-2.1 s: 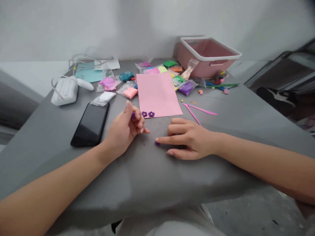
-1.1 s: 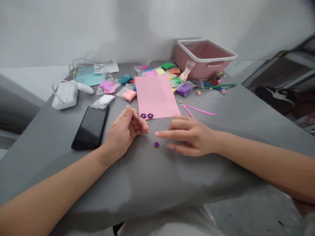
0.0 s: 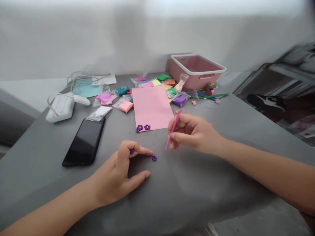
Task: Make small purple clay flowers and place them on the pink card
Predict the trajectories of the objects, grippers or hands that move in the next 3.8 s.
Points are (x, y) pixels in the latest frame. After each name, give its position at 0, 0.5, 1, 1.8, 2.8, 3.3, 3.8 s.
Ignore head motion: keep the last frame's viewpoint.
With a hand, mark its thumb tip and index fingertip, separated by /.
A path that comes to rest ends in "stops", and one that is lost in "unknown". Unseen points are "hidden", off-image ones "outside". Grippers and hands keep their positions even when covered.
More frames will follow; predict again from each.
pink card with purple flowers: (152, 108) (152, 108) (152, 108) (152, 108) (152, 108) (156, 106) (156, 116)
pink pointed sculpting tool: (173, 129) (166, 139) (166, 141) (166, 140) (179, 116) (187, 113) (186, 117)
small purple clay flower: (154, 158) (154, 158) (154, 158) (154, 157) (161, 129) (169, 125) (168, 130)
purple clay lump: (131, 151) (132, 152) (133, 152) (129, 148) (128, 125) (140, 123) (135, 134)
left hand: (146, 171)/(143, 153) (146, 169)/(143, 153) (146, 171)/(143, 155) (142, 164)/(139, 152) (140, 139)/(135, 126) (149, 137)/(146, 124) (155, 151)/(143, 135)
right hand: (168, 138)/(171, 132) (159, 151)/(164, 142) (160, 151)/(163, 145) (160, 148)/(165, 143) (174, 119)/(176, 116) (183, 115)/(184, 112) (184, 119)/(183, 116)

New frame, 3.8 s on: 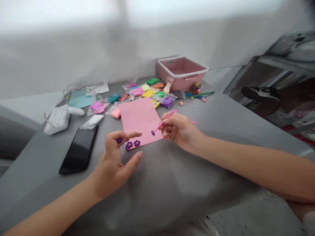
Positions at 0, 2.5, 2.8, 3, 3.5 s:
pink pointed sculpting tool: (165, 121) (191, 60) (196, 50) (168, 81) (154, 127)
small purple clay flower: (153, 133) (141, 145) (140, 144) (141, 144) (141, 146)
purple clay lump: (119, 140) (122, 143) (122, 143) (122, 143) (124, 144)
left hand: (139, 154)/(127, 140) (138, 143)/(130, 141) (137, 143)/(129, 141) (136, 142)/(130, 141) (138, 144)/(134, 143)
right hand: (163, 123)/(164, 120) (189, 61)/(191, 65) (194, 44)/(194, 49) (166, 73)/(168, 80) (151, 127)/(152, 126)

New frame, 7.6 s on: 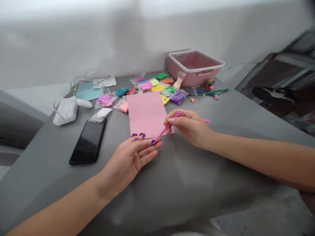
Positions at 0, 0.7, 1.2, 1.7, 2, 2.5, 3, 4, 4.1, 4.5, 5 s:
pink card with purple flowers: (149, 114) (149, 114) (149, 114) (149, 114) (149, 114) (149, 114) (149, 114) (148, 116) (147, 116) (146, 121) (149, 122)
pink pointed sculpting tool: (167, 127) (169, 125) (180, 126) (172, 146) (181, 152) (184, 154) (185, 139) (171, 124) (168, 124) (173, 130) (173, 129)
small purple clay flower: (154, 142) (153, 142) (157, 144) (158, 148) (160, 149) (163, 153) (166, 144) (158, 130) (156, 131) (159, 136) (156, 132)
purple clay lump: (136, 140) (136, 140) (139, 140) (139, 140) (142, 140) (142, 141) (141, 140) (128, 133) (131, 135) (142, 144) (129, 132)
left hand: (151, 142)/(152, 138) (151, 140)/(150, 137) (152, 141)/(149, 140) (153, 141)/(146, 139) (163, 150)/(149, 143) (164, 154)/(149, 145) (158, 145)/(148, 145) (141, 149)/(135, 136) (144, 154)/(138, 139) (157, 162)/(148, 145) (158, 147)/(137, 134)
right hand: (167, 121)/(166, 124) (169, 120)/(168, 122) (167, 130)/(163, 131) (163, 150)/(158, 151) (165, 154)/(161, 154) (168, 160)/(161, 152) (165, 146)/(164, 145) (158, 132)/(157, 132) (157, 134)/(155, 133) (160, 137)/(159, 137) (153, 129)/(160, 134)

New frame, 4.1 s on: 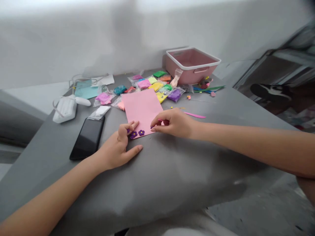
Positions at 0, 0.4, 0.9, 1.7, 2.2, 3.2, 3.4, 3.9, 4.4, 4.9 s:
pink pointed sculpting tool: (164, 121) (166, 126) (162, 123) (163, 129) (163, 128) (174, 141) (177, 132) (180, 112) (181, 116) (181, 118)
small purple clay flower: (152, 128) (155, 132) (151, 128) (149, 133) (149, 134) (154, 140) (149, 134) (144, 129) (146, 137) (149, 140)
purple clay lump: (128, 131) (139, 140) (126, 127) (118, 132) (118, 134) (131, 139) (122, 128) (121, 125) (124, 128) (128, 131)
left hand: (141, 149)/(135, 135) (153, 156)/(144, 141) (153, 142)/(133, 129) (153, 142)/(126, 130) (151, 138)/(133, 132) (152, 141)/(139, 140) (150, 137)/(130, 131) (141, 126)/(127, 127) (149, 139)/(130, 131) (152, 138)/(134, 136)
right hand: (153, 130)/(152, 129) (157, 133)/(155, 133) (149, 125)/(155, 130) (146, 132)/(156, 137) (146, 129)/(156, 139) (159, 145)/(150, 146) (159, 135)/(154, 137) (165, 116)/(171, 120) (172, 116)/(170, 112) (169, 115)/(169, 112)

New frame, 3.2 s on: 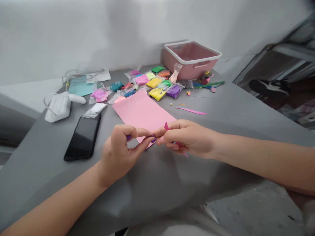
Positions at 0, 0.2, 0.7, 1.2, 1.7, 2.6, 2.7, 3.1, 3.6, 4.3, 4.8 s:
pink pointed sculpting tool: (176, 140) (180, 129) (182, 107) (182, 112) stops
small purple clay flower: (153, 138) (148, 133) (142, 127) (144, 136) (148, 138) (157, 134) (156, 134) hidden hidden (158, 132) (156, 142)
purple clay lump: (128, 138) (118, 126) (117, 124) (121, 126) (125, 130) (132, 131) (132, 131) (135, 133) (133, 133) (138, 133) (154, 144)
left hand: (151, 140)/(137, 139) (148, 136)/(126, 129) (139, 124)/(124, 125) (148, 137)/(127, 130) (151, 137)/(131, 135) (134, 141)/(138, 132) (132, 140)/(138, 131) (127, 144)/(141, 133) (127, 133)/(141, 132) (146, 132)/(144, 124) (157, 143)/(157, 154)
right hand: (158, 144)/(149, 145) (158, 134)/(153, 135) (164, 113)/(171, 117) (172, 113)/(169, 109) (169, 112)/(168, 108) (159, 137)/(153, 133) (160, 138)/(153, 134) (158, 140)/(154, 135) (161, 132)/(157, 131) (158, 135)/(155, 133) (154, 155)/(153, 141)

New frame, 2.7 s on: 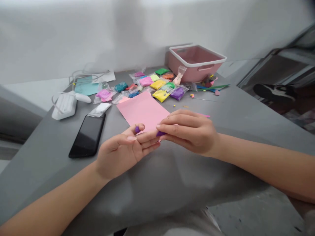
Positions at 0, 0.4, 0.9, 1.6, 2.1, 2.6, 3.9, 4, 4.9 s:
small purple clay flower: (161, 134) hidden hidden (162, 132) (160, 142) hidden hidden hidden hidden
purple clay lump: (137, 130) (140, 132) (139, 132) (143, 132) (158, 144) hidden hidden hidden hidden
left hand: (137, 138)/(143, 130) (133, 142)/(146, 132) (133, 132)/(146, 131) (151, 131)/(148, 124) (161, 143)/(161, 154) (160, 143)/(156, 149) (147, 126)/(147, 128) (144, 124)/(146, 125) (124, 114)/(112, 113)
right hand: (164, 138)/(157, 134) (162, 140)/(159, 135) (165, 132)/(162, 131) (162, 135)/(159, 133) (158, 154)/(157, 141) (156, 146)/(155, 143) (169, 232)/outside unknown

